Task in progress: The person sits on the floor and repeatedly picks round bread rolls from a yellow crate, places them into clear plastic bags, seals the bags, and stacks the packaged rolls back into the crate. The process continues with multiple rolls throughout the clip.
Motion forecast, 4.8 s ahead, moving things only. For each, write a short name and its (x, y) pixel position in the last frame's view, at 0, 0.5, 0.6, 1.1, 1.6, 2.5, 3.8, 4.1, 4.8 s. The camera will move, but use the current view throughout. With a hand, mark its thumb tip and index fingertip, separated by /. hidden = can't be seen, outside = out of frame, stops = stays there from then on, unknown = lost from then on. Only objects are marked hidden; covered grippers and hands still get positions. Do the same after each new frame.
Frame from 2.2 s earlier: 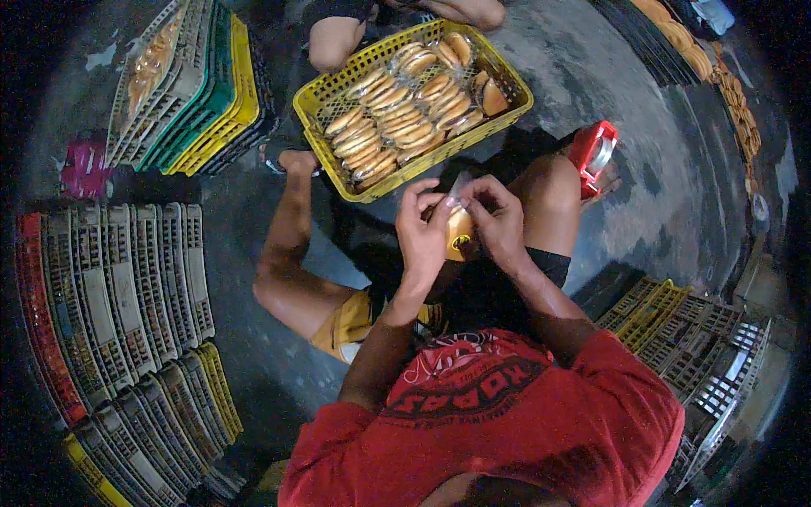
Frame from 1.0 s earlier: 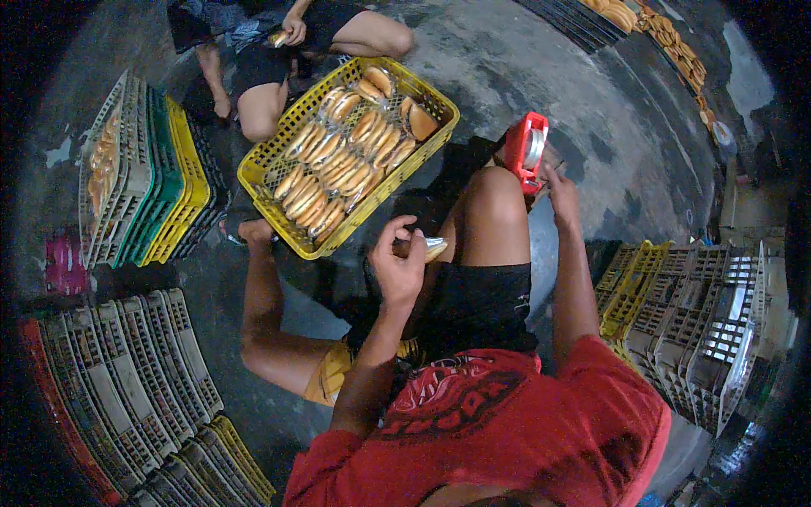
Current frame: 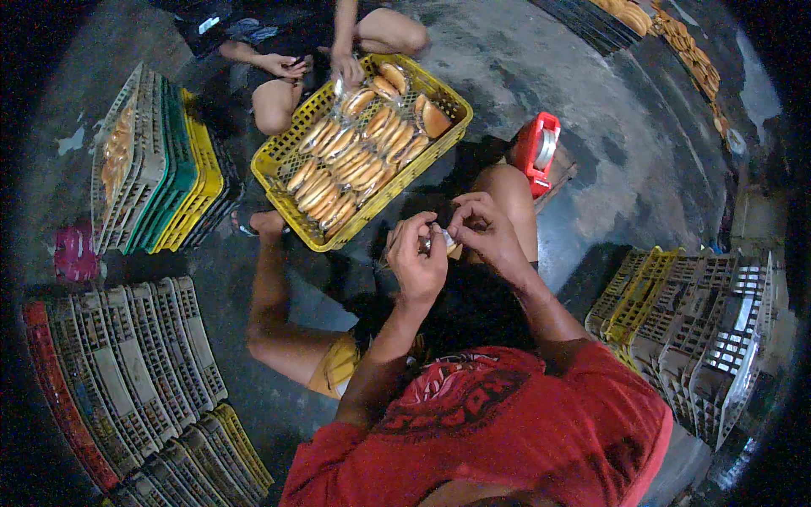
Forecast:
bagged bread roll: (438, 242) (420, 246) (421, 247) (339, 178) (338, 218) hidden hidden hidden hidden
bagged bread roll: hidden hidden hidden hidden hidden (365, 202) (396, 262) (403, 255) (404, 242)
left hand: (432, 228)/(428, 216) (410, 237)/(401, 231) (403, 236)/(392, 227) (320, 175)/(336, 171) (361, 199)/(358, 199) (327, 230)/(329, 214) (354, 215)/(361, 198) (378, 215)/(382, 207) (405, 221)/(389, 208)
right hand: (453, 230)/(455, 226) (453, 233)/(453, 220) (435, 259)/(433, 235) (421, 204)/(425, 216) (407, 233)/(412, 238) (367, 183)/(359, 184) (393, 227)/(393, 223) (397, 218)/(404, 220) (412, 216)/(409, 207)

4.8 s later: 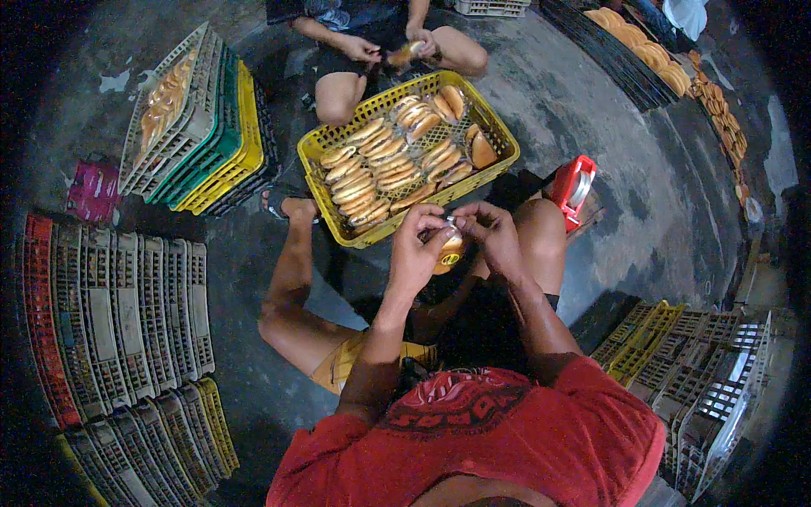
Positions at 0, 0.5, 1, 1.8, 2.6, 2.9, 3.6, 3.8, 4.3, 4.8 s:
bagged bread roll: (445, 250) (459, 241) (490, 244) (472, 241) (439, 173) (427, 160) (404, 208) (401, 207) (403, 202) (408, 196)
bagged bread roll: (413, 196) (413, 196) (413, 196) (413, 196) (413, 196) (423, 194) (321, 158) (307, 181) (341, 203) (424, 225)
left hand: (450, 229)/(438, 215) (451, 212)/(451, 217) (485, 230)/(481, 212) (471, 231)/(464, 216) (397, 208)/(391, 205) (419, 192)/(415, 186) (317, 160)/(323, 159) (297, 183)/(312, 174) (328, 204)/(341, 194) (419, 227)/(406, 197)
right hand: (456, 227)/(455, 218) (472, 215)/(473, 217) (578, 213)/(576, 220) (485, 250)/(490, 233) (449, 196)/(447, 165) (433, 174)/(427, 153) (406, 209)/(400, 204) (405, 204)/(406, 199) (369, 194)/(371, 196) (445, 184)/(433, 190)

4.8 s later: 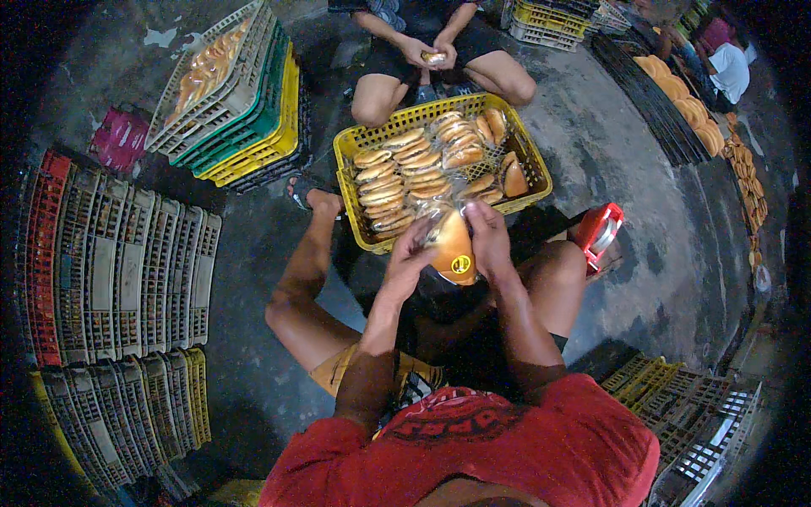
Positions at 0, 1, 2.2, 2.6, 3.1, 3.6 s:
bagged bread roll: (452, 248) (448, 288) (489, 274) (505, 278) (505, 284) (484, 276)
left hand: (443, 247)/(436, 215) (428, 244)/(435, 241) (483, 253)/(479, 254) (510, 262)/(505, 244) (501, 273)/(505, 251) (473, 266)/(474, 246)
right hand: (476, 209)/(463, 212) (453, 246)/(452, 243) (496, 253)/(496, 258) (532, 257)/(535, 264) (596, 255)/(590, 261) (587, 278)/(591, 279)

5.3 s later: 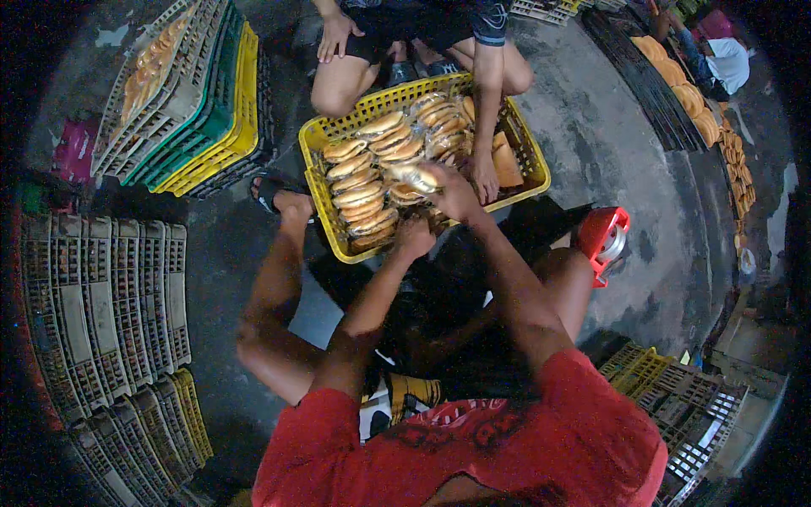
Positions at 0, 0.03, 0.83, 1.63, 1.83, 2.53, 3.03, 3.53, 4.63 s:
bagged bread roll: (414, 179) (410, 184) (406, 216) (407, 213) (408, 213) hidden hidden hidden hidden
bagged bread roll: hidden hidden (401, 178) (315, 231) (311, 247) (445, 293) (427, 331) (451, 340) (462, 315)
left hand: (434, 223)/(427, 209) (431, 225)/(426, 214) (406, 181)/(401, 177) (289, 227)/(312, 208) (292, 240)/(314, 222) (386, 281)/(400, 245) (402, 311)/(413, 286) (417, 278)/(425, 267) (460, 281)/(453, 276)
right hand: (439, 196)/(432, 166) (435, 196)/(423, 173) (418, 217)/(412, 203) (404, 208)/(405, 198) (408, 206)/(408, 191) (449, 237)/(437, 247) (429, 297)/(427, 298) (444, 288)/(440, 283) (477, 281)/(479, 276)

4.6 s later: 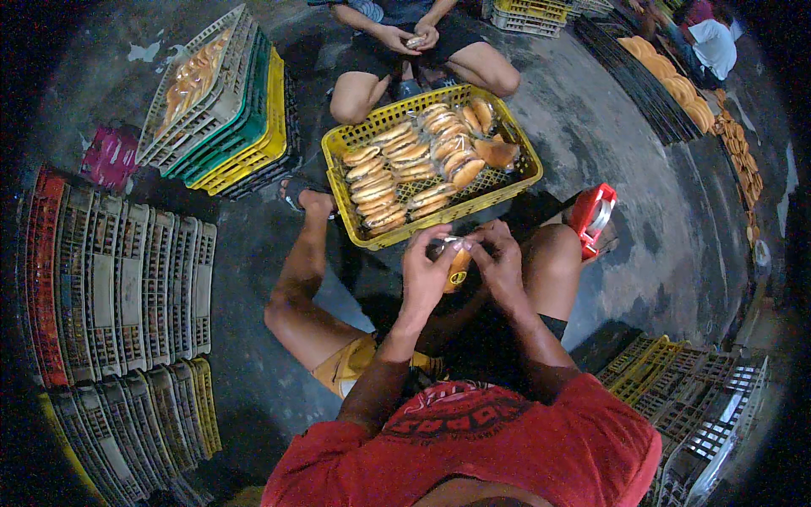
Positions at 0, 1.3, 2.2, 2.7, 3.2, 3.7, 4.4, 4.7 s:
bagged bread roll: (452, 265) (470, 263) (424, 232) (422, 213) (424, 215) hidden hidden hidden
bagged bread roll: hidden hidden hidden (410, 165) (415, 163) (429, 219) (429, 271) (438, 283)
left hand: (453, 243)/(448, 239) (469, 252)/(469, 237) (423, 222)/(424, 218) (396, 170)/(391, 166) (400, 161)/(403, 160) (393, 210)/(402, 194) (399, 229)/(411, 223) (408, 223)/(412, 210)
right hand: (469, 243)/(471, 240) (575, 255)/(573, 250) (442, 243)/(459, 219) (435, 195)/(428, 183) (438, 174)/(433, 172) (442, 189)/(436, 196) (426, 240)/(424, 230) (438, 241)/(438, 239)

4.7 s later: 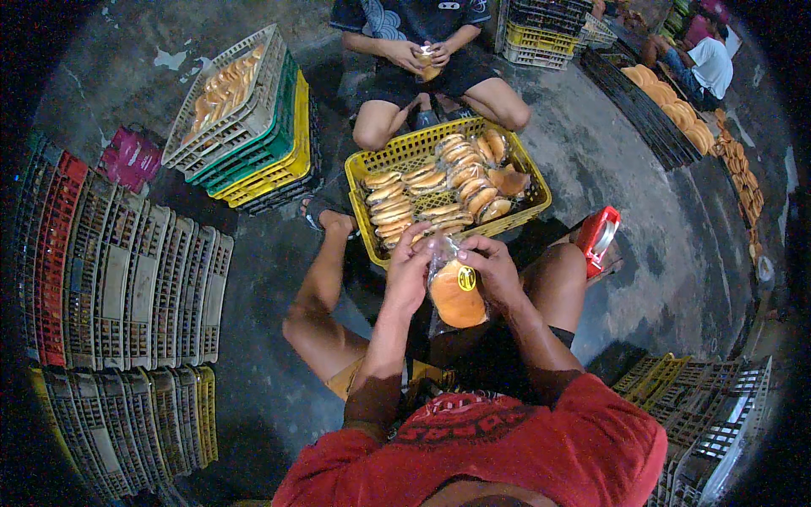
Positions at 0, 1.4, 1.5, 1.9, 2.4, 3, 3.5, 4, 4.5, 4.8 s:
bagged bread roll: (457, 293) (514, 284) (497, 278) (505, 275) (508, 279) (410, 218) hidden hidden hidden hidden
bagged bread roll: (428, 181) (428, 181) (428, 181) (428, 181) (428, 181) (428, 181) (436, 187) (465, 219) (471, 268) (471, 284)
left hand: (431, 238)/(434, 227) (502, 268)/(497, 248) (493, 266)/(487, 247) (500, 265)/(497, 248) (507, 274)/(504, 254) (422, 192)/(412, 185) (436, 189)/(429, 180) (465, 227)/(459, 205) (471, 269)/(457, 239) (452, 266)/(450, 243)
right hand: (457, 255)/(457, 253) (598, 246)/(598, 244) (595, 251)/(593, 252) (573, 266)/(571, 265) (514, 268)/(516, 263) (493, 256)/(496, 266) (495, 262)/(495, 268) (482, 249)/(481, 245) (488, 239)/(480, 248) (483, 243)/(481, 252)

